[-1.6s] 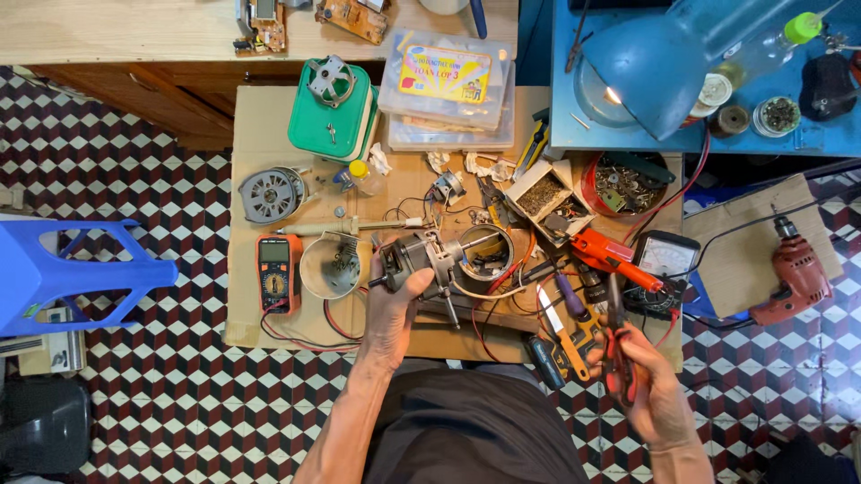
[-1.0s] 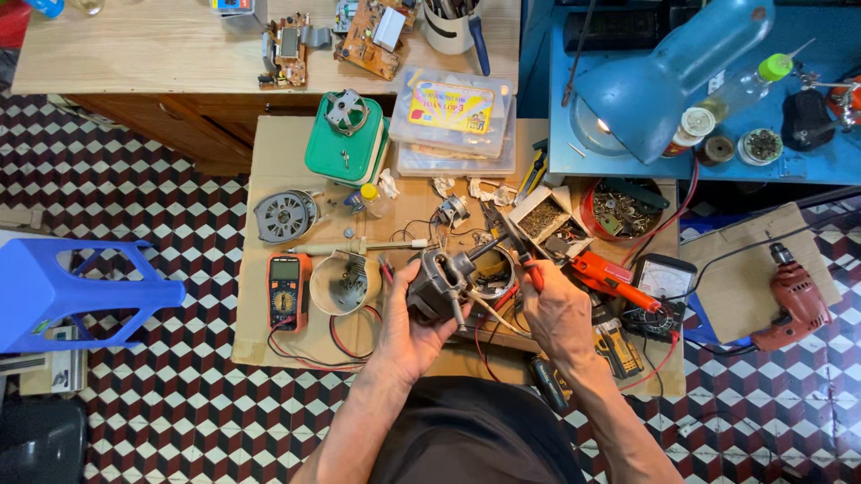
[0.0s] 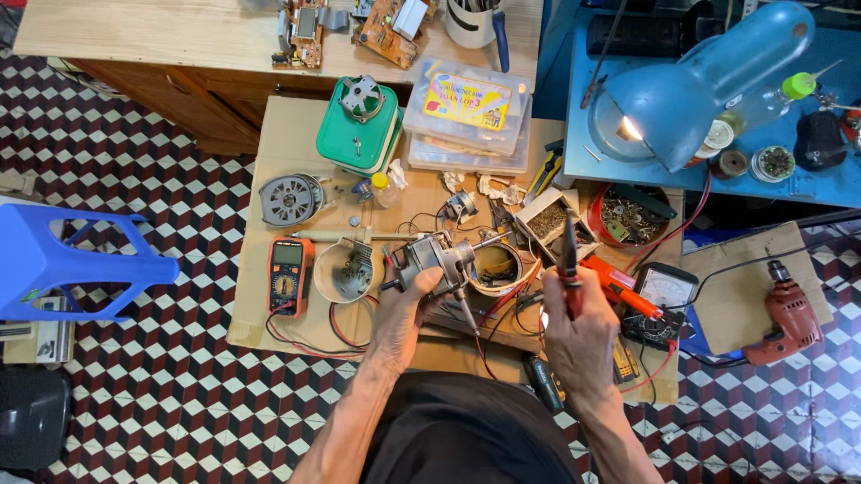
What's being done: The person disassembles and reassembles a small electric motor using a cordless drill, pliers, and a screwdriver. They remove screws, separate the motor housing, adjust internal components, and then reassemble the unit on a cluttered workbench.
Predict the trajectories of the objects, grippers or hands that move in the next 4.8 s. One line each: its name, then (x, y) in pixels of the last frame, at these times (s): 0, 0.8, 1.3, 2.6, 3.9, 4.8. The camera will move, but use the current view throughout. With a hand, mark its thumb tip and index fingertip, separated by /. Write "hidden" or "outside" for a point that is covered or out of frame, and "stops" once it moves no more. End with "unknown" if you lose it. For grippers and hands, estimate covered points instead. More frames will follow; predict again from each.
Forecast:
small grey electric motor with shaft: (433, 263) (426, 266) (419, 273) (432, 261) (443, 266) (425, 264)
red-handled pliers: (570, 269) (554, 263) (492, 261) (492, 261) hidden (522, 255)
left hand: (432, 274)/(426, 258) (416, 271)/(430, 264) (395, 264)/(418, 262) (399, 241)/(431, 242) (413, 248)/(437, 248) (416, 256)/(430, 260)
right hand: (547, 276)/(552, 283) (546, 281)/(550, 289) (519, 271)/(523, 259) (507, 287)/(509, 279) (472, 308)/(480, 251) (514, 273)/(522, 275)

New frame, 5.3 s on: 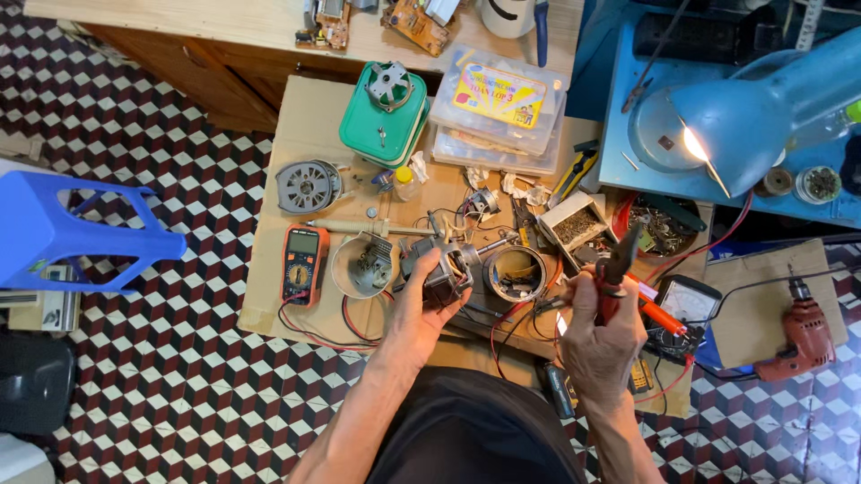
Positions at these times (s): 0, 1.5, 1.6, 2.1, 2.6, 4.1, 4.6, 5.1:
small grey electric motor with shaft: (443, 272) (467, 249) (468, 246) (481, 250) (464, 247) (515, 262) (513, 261) (500, 260)
red-handled pliers: (615, 277) (590, 266) (539, 271) (541, 264) (580, 245) hidden hidden hidden
left hand: (430, 256)/(443, 260) (496, 281)/(447, 214) (499, 279)/(453, 210) (506, 285)/(467, 215) (490, 277)/(444, 220) (516, 256)/(517, 272) (508, 253)/(517, 268) (497, 248)/(507, 258)
right hand: (582, 281)/(587, 279) (574, 288)/(603, 262) (542, 295)/(559, 250) (533, 270)/(553, 248) (571, 268)/(588, 244) (582, 312)/(578, 308) (588, 304)/(582, 299) (583, 297)/(572, 297)

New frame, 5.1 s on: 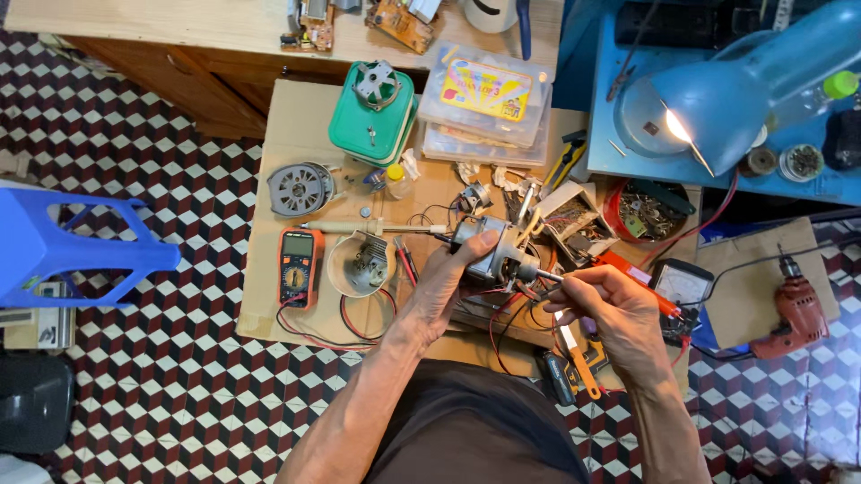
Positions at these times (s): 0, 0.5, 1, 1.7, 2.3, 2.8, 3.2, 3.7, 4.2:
small grey electric motor with shaft: (490, 251) (484, 251) (482, 250) (481, 250) (470, 249) (484, 250) (514, 229) (545, 192) (542, 184)
left hand: (484, 239)/(497, 249) (476, 238)/(486, 239) (472, 236)/(481, 239) (472, 236)/(483, 241) (465, 235)/(475, 239) (478, 235)/(490, 243) (508, 213)/(515, 224) (547, 180)/(542, 190) (543, 174)/(535, 183)
right hand: (576, 282)/(565, 283) (570, 284)/(558, 283) (580, 286)/(564, 294) (591, 270)/(555, 299) (557, 267)/(547, 283) (573, 238)/(562, 257) (599, 208)/(585, 236) (619, 180)/(602, 211) (604, 190)/(591, 211)

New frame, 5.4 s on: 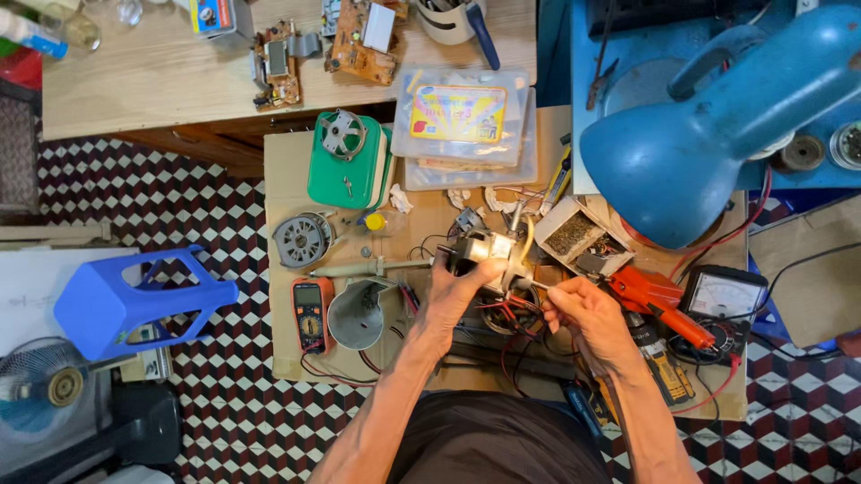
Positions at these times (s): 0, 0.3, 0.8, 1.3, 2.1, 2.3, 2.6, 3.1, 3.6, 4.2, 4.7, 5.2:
small grey electric motor with shaft: (491, 261) (500, 267) (501, 275) (490, 289) (451, 305) (447, 306) (449, 302) (437, 305) (445, 303) (445, 301) (406, 344) (376, 413)
left hand: (495, 266)/(477, 246) (506, 281)/(496, 255) (511, 301)/(462, 253) (496, 317)/(458, 270) (424, 292)/(460, 298) (424, 294)/(459, 296) (425, 297)/(458, 297) (418, 297)/(451, 297) (420, 293)/(450, 293) (418, 312)/(441, 295) (362, 368)/(397, 340) (365, 434)/(365, 350)
right hand: (556, 291)/(553, 294) (574, 294)/(569, 306) (553, 307)/(545, 311) (566, 319)/(559, 361) (530, 343)/(528, 332) (533, 341)/(526, 333) (543, 329)/(533, 325) (538, 340)/(543, 326) (594, 302)/(549, 345) (544, 308)/(549, 355) (492, 357)/(491, 352) (435, 416)/(423, 398)

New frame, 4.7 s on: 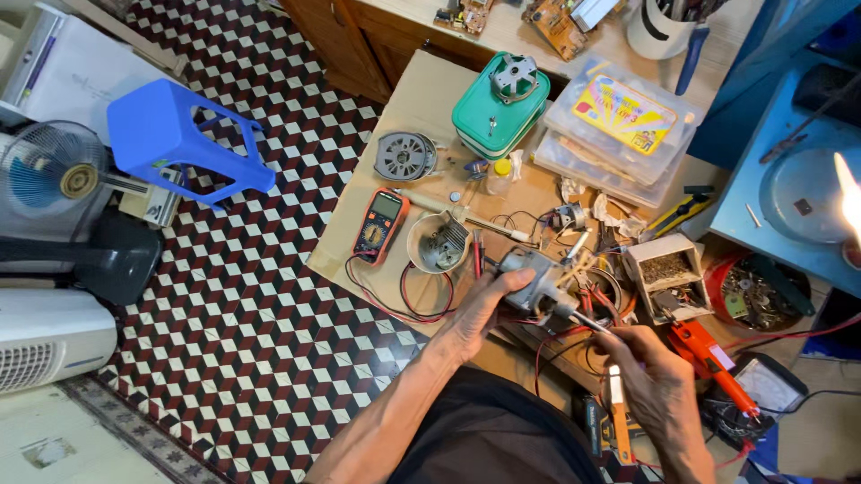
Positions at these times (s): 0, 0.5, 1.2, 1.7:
small grey electric motor with shaft: (535, 285) (526, 315) (587, 369) outside
left hand: (519, 275)/(531, 276) (522, 323)/(521, 264) (576, 358)/(586, 316) (648, 474)/(642, 471)
right hand: (603, 338)/(598, 335) (584, 344)/(594, 320) outside outside

